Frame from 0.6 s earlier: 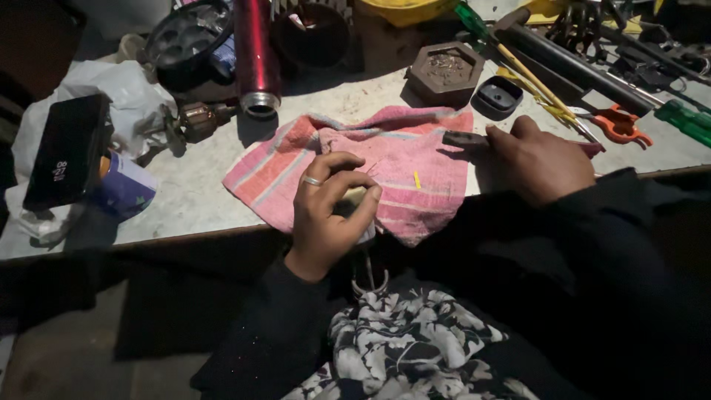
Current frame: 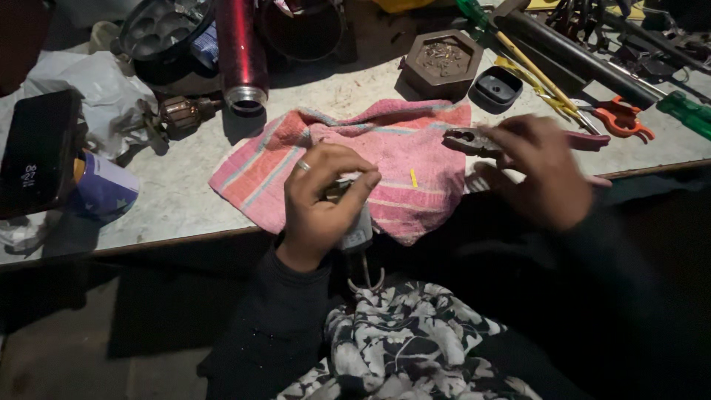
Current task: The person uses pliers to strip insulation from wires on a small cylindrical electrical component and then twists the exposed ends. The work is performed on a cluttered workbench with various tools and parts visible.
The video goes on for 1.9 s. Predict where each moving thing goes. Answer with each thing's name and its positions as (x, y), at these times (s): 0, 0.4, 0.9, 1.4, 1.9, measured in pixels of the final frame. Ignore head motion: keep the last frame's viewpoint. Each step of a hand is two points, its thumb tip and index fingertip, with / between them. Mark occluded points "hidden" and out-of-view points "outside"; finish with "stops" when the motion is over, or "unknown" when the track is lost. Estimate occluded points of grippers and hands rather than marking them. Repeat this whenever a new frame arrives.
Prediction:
small cylindrical electrical component with wires: (353, 217) (354, 214) (346, 215) (349, 209) (339, 233)
left hand: (378, 176)/(369, 170) (388, 194)/(379, 186) (380, 182)/(368, 163) (378, 187)/(358, 154) (365, 226)/(349, 192)
right hand: (479, 178)/(476, 131) (399, 194)/(384, 176) (460, 80)/(460, 50) (478, 152)/(476, 130) (536, 179)/(532, 144)

